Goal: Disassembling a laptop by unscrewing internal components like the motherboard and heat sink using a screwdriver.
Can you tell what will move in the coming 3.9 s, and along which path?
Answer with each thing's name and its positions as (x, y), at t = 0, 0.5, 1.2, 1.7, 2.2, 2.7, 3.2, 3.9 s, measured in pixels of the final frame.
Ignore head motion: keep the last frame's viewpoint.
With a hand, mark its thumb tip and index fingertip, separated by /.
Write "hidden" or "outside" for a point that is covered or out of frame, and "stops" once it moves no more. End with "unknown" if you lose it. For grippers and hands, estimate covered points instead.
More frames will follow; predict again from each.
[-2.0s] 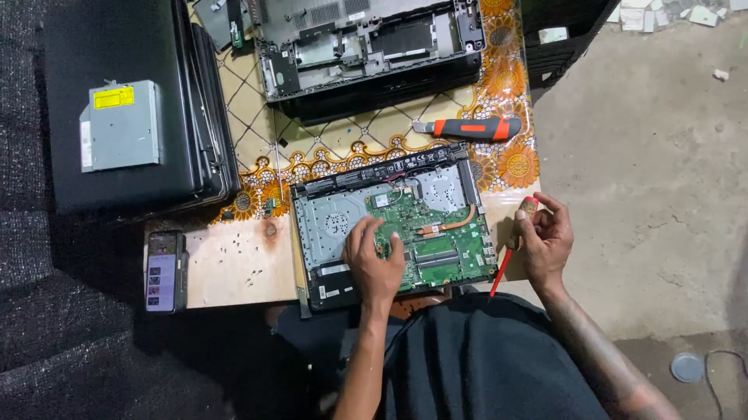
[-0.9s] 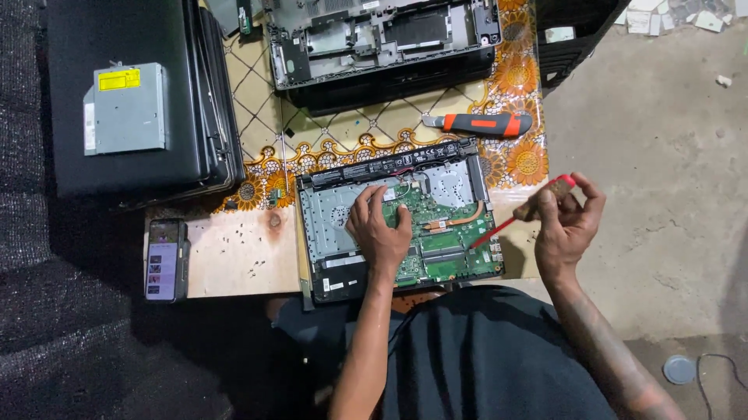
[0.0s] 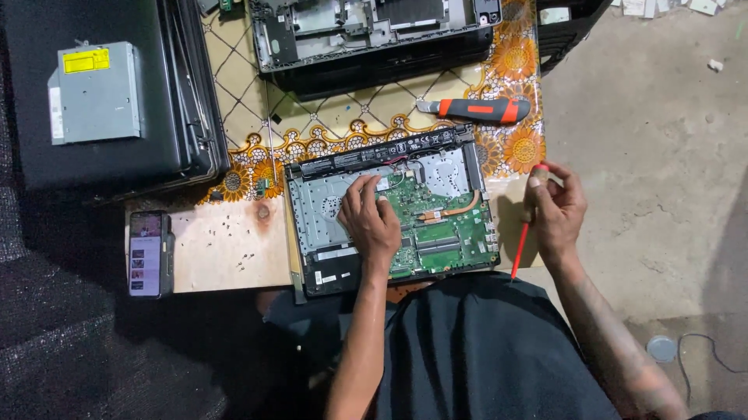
red screwdriver with tan grip: (528, 215) (518, 211) (515, 214) stops
left hand: (378, 203)/(381, 178) (378, 200)/(381, 177) (320, 178)/(318, 152) (324, 168)/(325, 159) (320, 171)/(323, 164) (325, 178)/(335, 166) (317, 172)/(331, 158) (317, 169)/(332, 158)
right hand: (535, 182)/(545, 164) (517, 181)/(530, 162) (518, 184)/(533, 164) (518, 186)/(531, 167) stops

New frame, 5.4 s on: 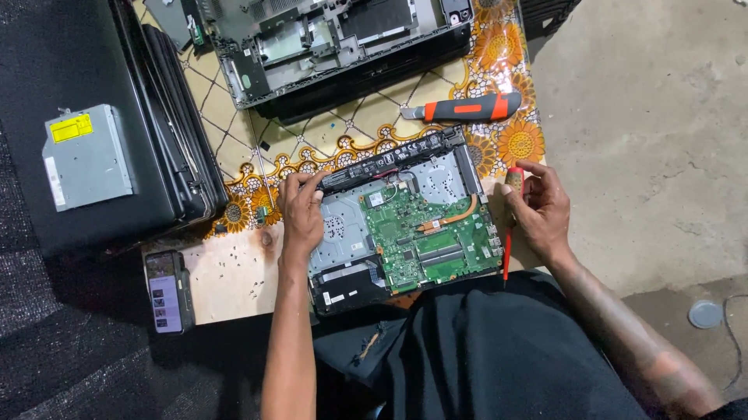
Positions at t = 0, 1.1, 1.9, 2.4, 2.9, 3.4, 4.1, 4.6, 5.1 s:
red screwdriver with tan grip: (511, 215) (511, 216) (510, 213) (518, 216) (516, 217) (517, 215) (507, 251) (439, 275) (431, 249)
left hand: (314, 190)/(328, 174) (320, 193)/(326, 179) (310, 201)/(321, 182) (290, 270)/(289, 253) (365, 311)/(360, 293) (382, 316)/(373, 304) (433, 290)/(410, 257) (409, 292)/(379, 262) (400, 262)/(379, 239)
right hand: (506, 188)/(522, 160) (508, 188)/(524, 162) (515, 182)/(532, 160) (524, 186)/(535, 172) (522, 187)/(534, 172) (525, 183)/(542, 162) (517, 232)/(566, 216) (435, 281)/(462, 265) (430, 252)/(451, 234)

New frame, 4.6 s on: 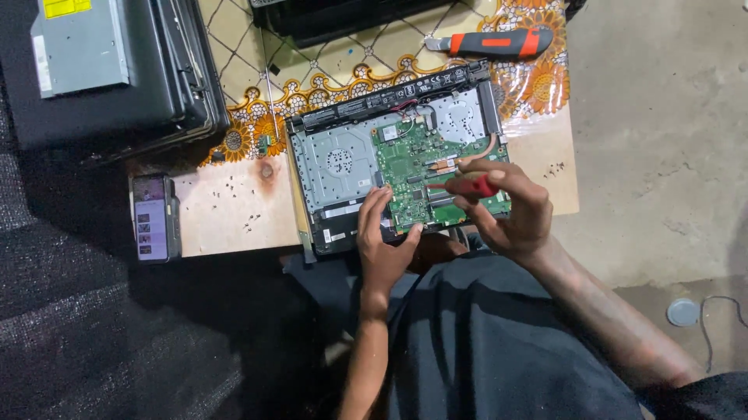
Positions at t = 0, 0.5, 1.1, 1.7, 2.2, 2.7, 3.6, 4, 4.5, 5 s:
red screwdriver with tan grip: (464, 186) (460, 154) (405, 169) (384, 175) (364, 169) (352, 186) (378, 186) (363, 185) (380, 169) (389, 165)
left hand: (419, 225)/(391, 191) (412, 195)/(393, 167) (391, 196)/(386, 176) (390, 202)/(385, 182) (382, 198)/(382, 183) (385, 195)/(385, 183) (384, 189)/(377, 183) (382, 192)/(377, 188) (388, 188)/(376, 183) (391, 186)/(378, 180)
right hand: (456, 197)/(495, 166) (456, 162)/(486, 132) (406, 178)/(412, 145) (389, 186)/(378, 162) (359, 178)/(364, 171) (355, 188)/(335, 195) (380, 188)/(379, 181) (381, 190)/(372, 185) (380, 184)/(381, 185) (377, 188)/(380, 184)

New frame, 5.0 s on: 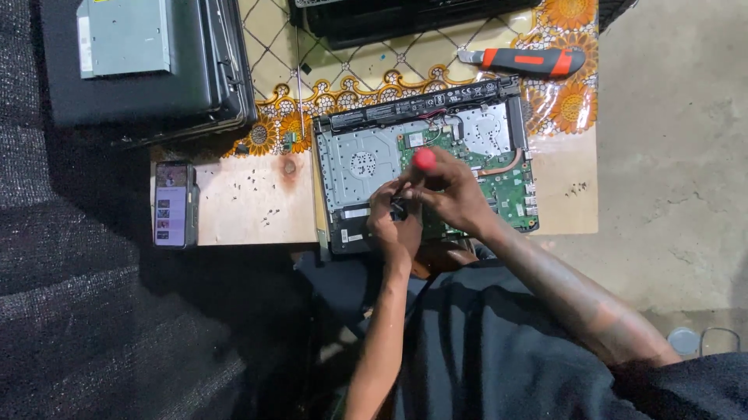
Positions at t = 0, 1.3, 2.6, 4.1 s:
red screwdriver with tan grip: (417, 170) (433, 170) (597, 169) (616, 195)
left hand: (414, 192)/(402, 184) (402, 193)/(406, 192) (303, 174)/(303, 167) (301, 172)/(302, 164)
right hand: (403, 193)/(408, 188) (420, 189)/(424, 194) (547, 171)/(556, 163) (576, 193)/(580, 188)

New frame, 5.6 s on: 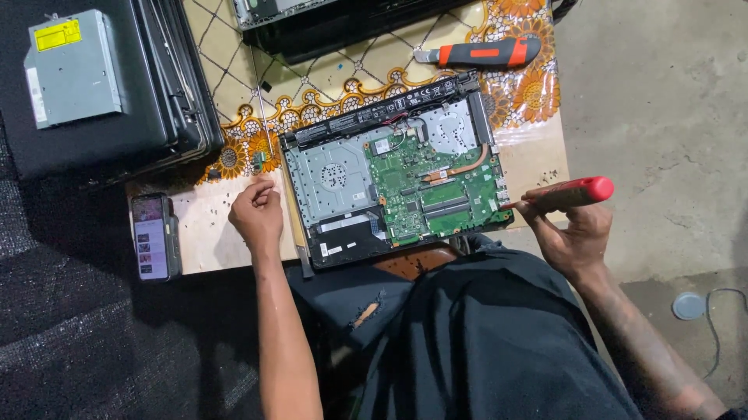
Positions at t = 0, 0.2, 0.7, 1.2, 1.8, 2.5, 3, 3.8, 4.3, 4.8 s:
red screwdriver with tan grip: (555, 197) (553, 196) (548, 192) (546, 189) (546, 186) (590, 168) (545, 148) (535, 152) stops
left hand: (272, 190)/(272, 184) (271, 192)/(271, 184) (271, 192)/(271, 184) (273, 191)/(271, 184) (273, 191)/(271, 183) (281, 211)/(282, 202) (363, 197)/(367, 186) (394, 147)/(395, 145) (389, 134)/(388, 143) (404, 127)/(393, 133)
right hand: (521, 205)/(529, 197) (518, 205)/(527, 195) (514, 203)/(523, 192) (515, 198)/(523, 191) (517, 201)/(523, 190) (553, 186)/(566, 195) (519, 162)/(523, 170) (513, 163)/(519, 167) stops

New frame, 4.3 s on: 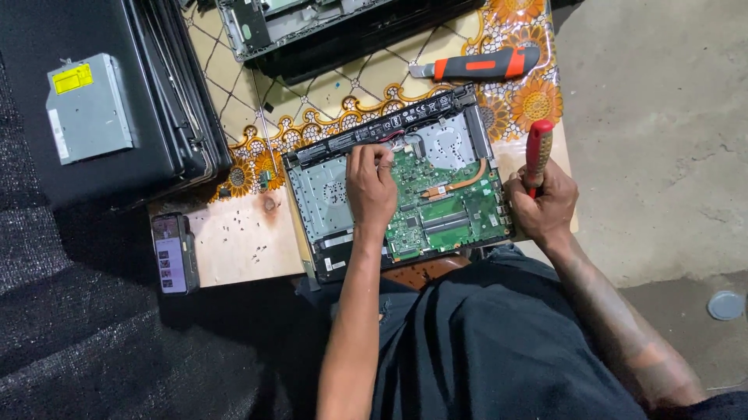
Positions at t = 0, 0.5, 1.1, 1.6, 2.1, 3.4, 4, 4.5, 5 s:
red screwdriver with tan grip: (535, 163) (533, 164) (530, 163) (525, 164) (525, 162) (522, 163) stops
left hand: (387, 153)/(387, 161) (402, 145)/(392, 150) (398, 151)/(395, 151) (399, 149)/(393, 149) (396, 149)/(390, 148) (391, 152)/(402, 146) (404, 143)/(404, 142) (401, 137)/(403, 140) (401, 133)/(400, 139)

